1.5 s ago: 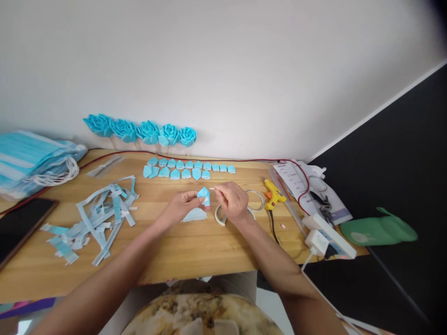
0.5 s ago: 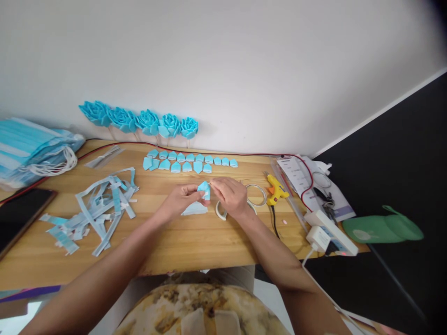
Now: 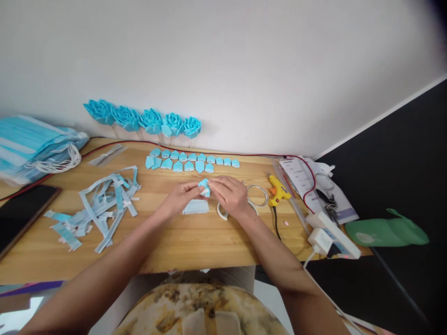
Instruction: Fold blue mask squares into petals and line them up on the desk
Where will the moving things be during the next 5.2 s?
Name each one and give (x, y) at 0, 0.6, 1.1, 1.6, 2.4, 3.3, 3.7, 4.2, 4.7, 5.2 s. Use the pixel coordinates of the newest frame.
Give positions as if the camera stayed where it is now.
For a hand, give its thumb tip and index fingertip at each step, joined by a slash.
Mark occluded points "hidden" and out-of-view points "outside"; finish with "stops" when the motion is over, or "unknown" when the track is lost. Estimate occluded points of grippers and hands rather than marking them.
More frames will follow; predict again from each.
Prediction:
folded blue mask petal: (205, 187) (202, 187) (204, 186) (206, 186) (205, 181) (209, 181) (221, 173) (219, 175) (217, 172) (218, 171)
left hand: (207, 188)/(210, 189) (203, 185)/(207, 187) (205, 185)/(204, 192) (208, 191)/(200, 198) (205, 187)/(200, 196) (201, 184)/(200, 185) (196, 182)/(198, 177) (197, 181)/(199, 178) (197, 182)/(199, 179) (196, 176)/(195, 181)
right hand: (213, 187)/(206, 185) (209, 190)/(203, 184) (211, 185)/(206, 173) (211, 186)/(207, 172) (210, 186)/(207, 173) (216, 180)/(212, 171) (229, 175)/(223, 173) (227, 180)/(217, 174) (222, 177)/(216, 171) (200, 200)/(201, 201)

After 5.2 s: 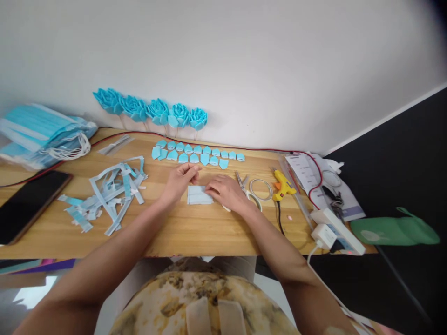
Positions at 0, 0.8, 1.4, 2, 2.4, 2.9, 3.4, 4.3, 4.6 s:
blue and white mask square: (200, 195) (201, 193) (210, 177) (212, 179) (206, 177) (201, 170) (203, 172) stops
left hand: (202, 166)/(201, 172) (202, 168)/(204, 172) (207, 173)/(207, 172) (211, 185)/(209, 184) (209, 175)/(207, 176) (204, 170)/(206, 169) (209, 174)/(209, 174) (209, 176)/(205, 167) (209, 178)/(207, 168)
right hand: (205, 191)/(205, 192) (211, 187)/(210, 189) (217, 175)/(216, 178) (220, 173)/(216, 175) (219, 175)/(215, 171) (215, 179)/(209, 175) (215, 178)/(214, 179) (214, 178)/(214, 171) (215, 178)/(213, 163)

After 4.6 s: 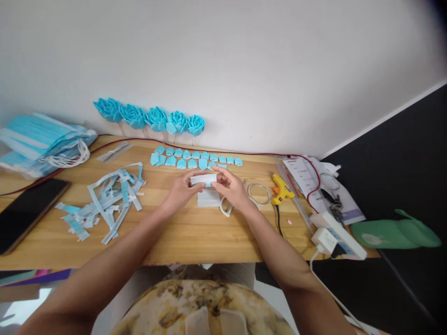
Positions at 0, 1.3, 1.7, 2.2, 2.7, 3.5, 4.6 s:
left hand: (207, 184)/(205, 173) (205, 181)/(204, 168) (204, 180)/(202, 167) (205, 179)/(205, 186) (203, 177)/(204, 180) (207, 180)/(209, 186) (208, 182)/(211, 185)
right hand: (213, 183)/(210, 168) (220, 177)/(212, 169) (207, 190)/(210, 166) (213, 185)/(213, 165) (216, 188)/(205, 178) (210, 186)/(211, 185) (210, 187)/(210, 185)

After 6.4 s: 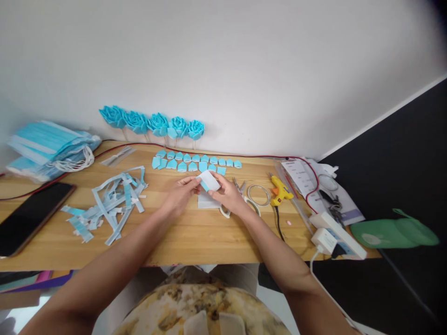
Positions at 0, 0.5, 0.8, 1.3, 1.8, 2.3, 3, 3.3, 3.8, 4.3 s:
left hand: (203, 179)/(202, 184) (207, 183)/(206, 188) (202, 177)/(201, 181) (204, 179)/(202, 185) (205, 180)/(200, 189) (205, 182)/(202, 191) (207, 184)/(207, 192) (208, 184)/(207, 192) (207, 182)/(205, 189) (207, 182)/(204, 189)
right hand: (209, 192)/(207, 172) (210, 191)/(208, 172) (219, 183)/(217, 165) (211, 189)/(201, 187) (208, 190)/(203, 191) (211, 186)/(209, 186) (214, 184)/(213, 184) (214, 183)/(213, 182) (211, 187)/(211, 171) (210, 188)/(208, 174)

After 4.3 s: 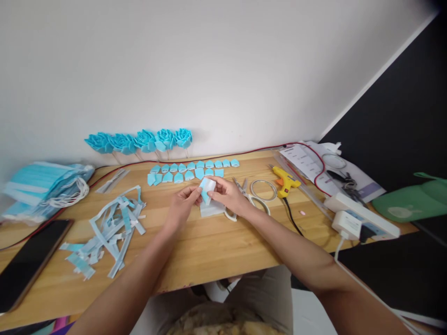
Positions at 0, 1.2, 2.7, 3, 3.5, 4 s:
blue and white mask square: (207, 189) (206, 187) (207, 198) stops
right hand: (208, 193)/(204, 179) (209, 190)/(204, 184) (213, 193)/(208, 193) (215, 193)/(206, 194) (213, 194)/(206, 194) (206, 193)/(211, 200)

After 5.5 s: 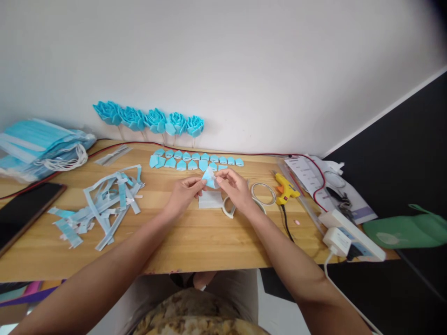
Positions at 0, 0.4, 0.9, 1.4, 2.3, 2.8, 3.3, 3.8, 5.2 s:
left hand: (209, 180)/(207, 188) (209, 180)/(207, 188) (210, 181)/(207, 190) (211, 185)/(209, 189) (213, 183)/(207, 192) (213, 186)/(207, 193) (207, 179)/(202, 186) (210, 181)/(206, 189) (214, 192)/(208, 197)
right hand: (218, 179)/(216, 178) (213, 183)/(214, 183) (215, 181)/(214, 176) (216, 180)/(220, 185) (213, 183)/(216, 188) (220, 177)/(215, 176) (213, 186)/(207, 185) (213, 185)/(213, 185) (211, 186)/(211, 185)

